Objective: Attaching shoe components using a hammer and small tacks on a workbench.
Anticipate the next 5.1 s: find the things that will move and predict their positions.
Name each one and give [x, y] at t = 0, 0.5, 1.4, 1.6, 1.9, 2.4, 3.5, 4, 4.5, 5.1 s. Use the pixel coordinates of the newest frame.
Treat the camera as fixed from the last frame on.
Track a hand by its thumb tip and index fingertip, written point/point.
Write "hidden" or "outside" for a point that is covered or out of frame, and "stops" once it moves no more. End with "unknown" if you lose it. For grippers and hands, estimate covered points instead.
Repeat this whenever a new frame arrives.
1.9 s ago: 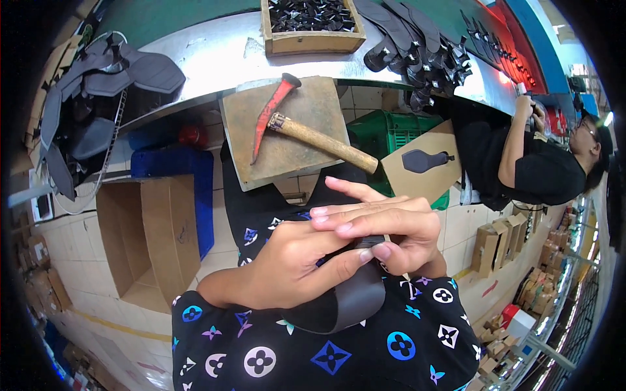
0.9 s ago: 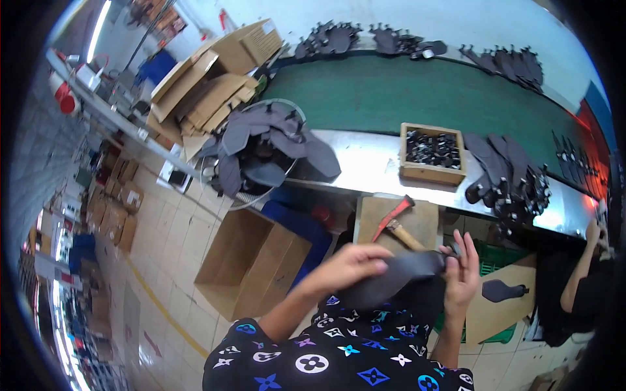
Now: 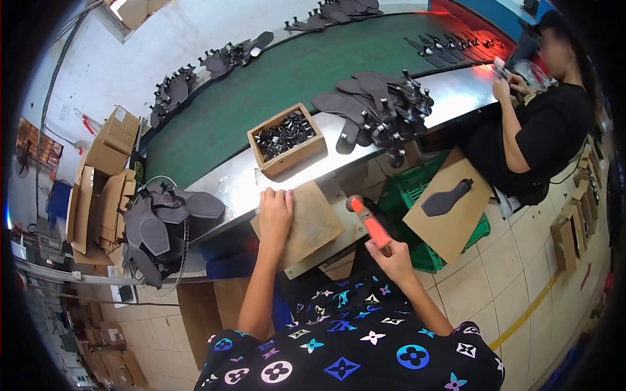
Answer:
red-headed hammer with wooden handle: [378, 238] [376, 208] [375, 225] [379, 225] [386, 225] [386, 222] [411, 253] [449, 243] [450, 235] [441, 234]
brown square work pad: [301, 223] [308, 225] [306, 213] [306, 213] [312, 223] [312, 221] [292, 211] [296, 218] stops
black heeled shoe sole: hidden hidden hidden hidden hidden hidden hidden [369, 87] [278, 113] [296, 230]
left hand: [290, 194]/[284, 197] [289, 196]/[286, 200] [249, 236]/[256, 230] [264, 238]/[279, 236] [276, 256]/[287, 251] [314, 260]/[288, 256] [251, 210]/[256, 206] [384, 105]/[368, 94] [247, 116]/[248, 99] [281, 165]/[275, 153]
right hand: [367, 247]/[371, 243] [370, 219]/[371, 220] [363, 231]/[361, 234] [368, 227]/[366, 233] [374, 224]/[377, 233] [374, 227]/[378, 236] [394, 266]/[396, 268] [422, 244]/[418, 244] [421, 237]/[417, 239] [413, 236]/[414, 218]

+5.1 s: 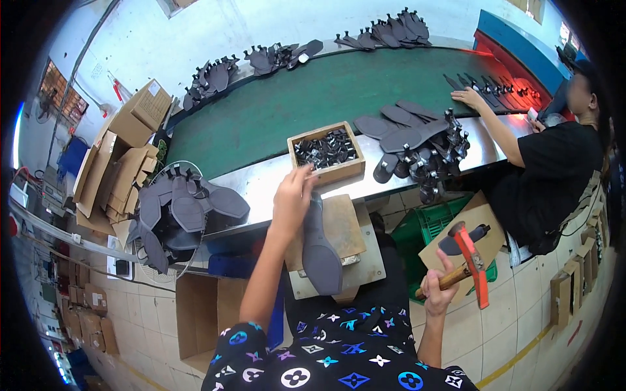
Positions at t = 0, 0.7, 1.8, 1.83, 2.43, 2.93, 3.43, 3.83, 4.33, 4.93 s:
red-headed hammer with wooden handle: [458, 274] [467, 269] [339, 184] [338, 182] [318, 208] [318, 210] [316, 209] [335, 228] [404, 236] [351, 223]
black heeled shoe sole: [319, 246] [319, 246] [321, 254] [323, 254] [331, 266] [328, 266] [327, 267] [326, 265] [322, 267] [320, 272]
small black heel tip: hidden [329, 177] [324, 204] [325, 203] hidden hidden [319, 215] [318, 216] [318, 217] [317, 224]
left hand: [313, 181]/[309, 167] [324, 184]/[323, 179] [317, 205]/[311, 194] [317, 209]/[311, 199] [321, 223]/[315, 212] [322, 222]/[314, 211] [320, 222]/[319, 211] [320, 223]/[321, 213] [329, 233]/[289, 191] [321, 232]/[318, 219]
right hand: [430, 272]/[434, 254] [420, 265]/[423, 253] [328, 213]/[328, 205] [328, 212]/[328, 204] [322, 219]/[321, 209] [330, 220]/[322, 212] [327, 222]/[323, 214] [346, 253]/[346, 228] [370, 269]/[369, 235] [356, 250]/[354, 229]

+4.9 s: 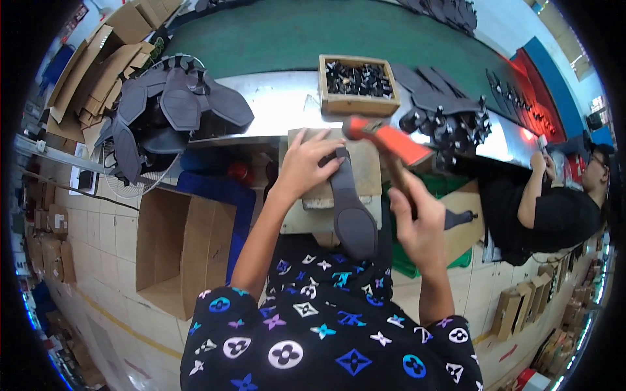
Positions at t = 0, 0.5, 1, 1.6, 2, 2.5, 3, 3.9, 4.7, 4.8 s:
red-headed hammer with wooden handle: [394, 161] [349, 165] [349, 165] [349, 165] [349, 165] [349, 165] [355, 173] [443, 218] [445, 191] [446, 191]
black heeled shoe sole: [350, 205] [363, 287] [363, 317] [378, 241] [194, 90] stops
black heeled shoe sole: hidden hidden hidden hidden [458, 103] [454, 77] [299, 176] [340, 171] stops
small black heel tip: [340, 152] [370, 230] [394, 264] hidden hidden hidden hidden hidden hidden hidden
small black heel tip: hidden hidden hidden hidden hidden hidden hidden [351, 80] [380, 209] [377, 211]
left hand: [342, 163]/[341, 149] [373, 252]/[365, 258] [380, 285]/[385, 276] [370, 246]/[379, 216] [116, 96]/[100, 88] [270, 97]/[264, 69] [301, 132]/[298, 116] [358, 81]/[355, 79] [380, 223]/[380, 217] [377, 226]/[381, 222]
right hand: [392, 191]/[396, 168] [368, 209]/[355, 192] [392, 281]/[377, 252] [416, 191]/[410, 169] [462, 124]/[467, 115] [478, 69]/[479, 62] [352, 186]/[374, 159] [427, 215]/[422, 217] [404, 209]/[393, 197] [401, 210]/[393, 199]

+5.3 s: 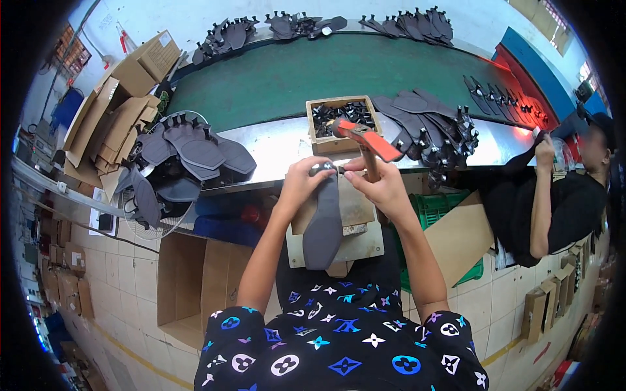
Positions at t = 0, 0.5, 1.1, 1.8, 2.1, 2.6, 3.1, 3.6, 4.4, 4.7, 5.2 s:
red-headed hammer with wooden handle: [368, 153] [336, 175] [367, 173] [446, 191] [385, 171] [342, 215] stops
black heeled shoe sole: [325, 220] [336, 234] [337, 233] [338, 233] [344, 236] [350, 309] [355, 323] [359, 280] [153, 147] hidden hidden
black heeled shoe sole: hidden hidden hidden hidden hidden hidden hidden [425, 101] [458, 109] [424, 69] [312, 200]
small black heel tip: [340, 170] [336, 175] [331, 180] [331, 180] [335, 195] [361, 265] [362, 281] [360, 228] hidden hidden hidden
left hand: [328, 174]/[326, 162] [329, 186]/[325, 173] [330, 187]/[332, 175] [335, 203]/[324, 164] [336, 203]/[337, 197] [356, 279]/[366, 282] [354, 297]/[364, 284] [363, 242]/[360, 240] [149, 142]/[135, 143] [221, 138]/[204, 112] [302, 189]/[304, 177]
right hand: [349, 178]/[348, 171] [344, 185]/[337, 172] [361, 197]/[360, 177] [379, 206]/[379, 184] [378, 191]/[379, 169] [367, 272]/[352, 253] [360, 285]/[342, 272] [381, 264]/[369, 239] [466, 113]/[471, 110] [423, 83]/[423, 75] [346, 231]/[364, 197]

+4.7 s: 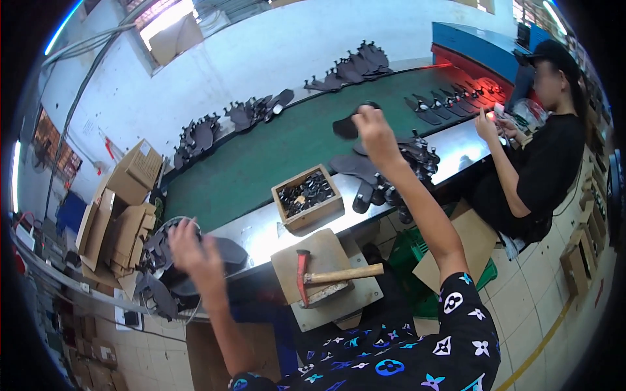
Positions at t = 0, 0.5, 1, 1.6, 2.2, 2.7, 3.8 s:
red-headed hammer with wooden handle: [324, 278] [331, 274] [440, 284] [419, 231] [354, 227] [317, 205] [323, 255]
black heeled shoe sole: [354, 122] [289, 270] [314, 272] [314, 272] [314, 272] [328, 278] [336, 286]
small black heel tip: hidden hidden hidden [311, 193] [320, 274] [307, 234] hidden
left hand: [210, 236]/[192, 219] [282, 263]/[283, 252] [304, 211]/[296, 202] [312, 195]/[310, 192] [319, 285]/[310, 279] [311, 243]/[304, 236] [310, 253]/[310, 242]
right hand: [364, 132]/[360, 124] [338, 286]/[343, 253] [423, 286]/[420, 292] [398, 245]/[390, 246] [326, 275]/[325, 269] [315, 238]/[314, 234] [333, 270]/[329, 250]

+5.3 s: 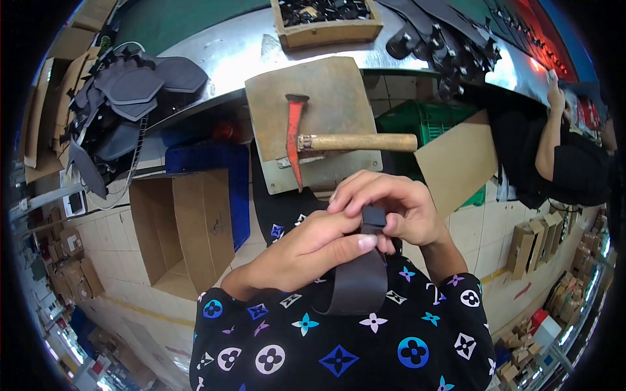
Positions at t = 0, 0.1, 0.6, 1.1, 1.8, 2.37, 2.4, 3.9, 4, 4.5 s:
black heeled shoe sole: [360, 274] [358, 285] [342, 316] [356, 320] [376, 267] [199, 141] [154, 146] [116, 120] [88, 198] [104, 172]
small black heel tip: [374, 216] [380, 231] [399, 294] [414, 292] hidden hidden hidden hidden hidden hidden
left hand: [368, 238]/[376, 249] [375, 250]/[384, 267] [380, 307]/[397, 316] [390, 311]/[396, 318] [390, 229]/[391, 231] [184, 170]/[187, 146] [123, 165]/[126, 142] [123, 150]/[79, 135] [71, 191]/[54, 201] [91, 182]/[89, 178]
right hand: [390, 225]/[348, 208] [394, 245]/[357, 221] [406, 304]/[394, 270] [419, 312]/[412, 272] [394, 214]/[376, 201] [411, 127]/[412, 82] [416, 122]/[420, 79] [327, 105]/[284, 77] [361, 71]/[344, 36] [467, 77]/[464, 67]

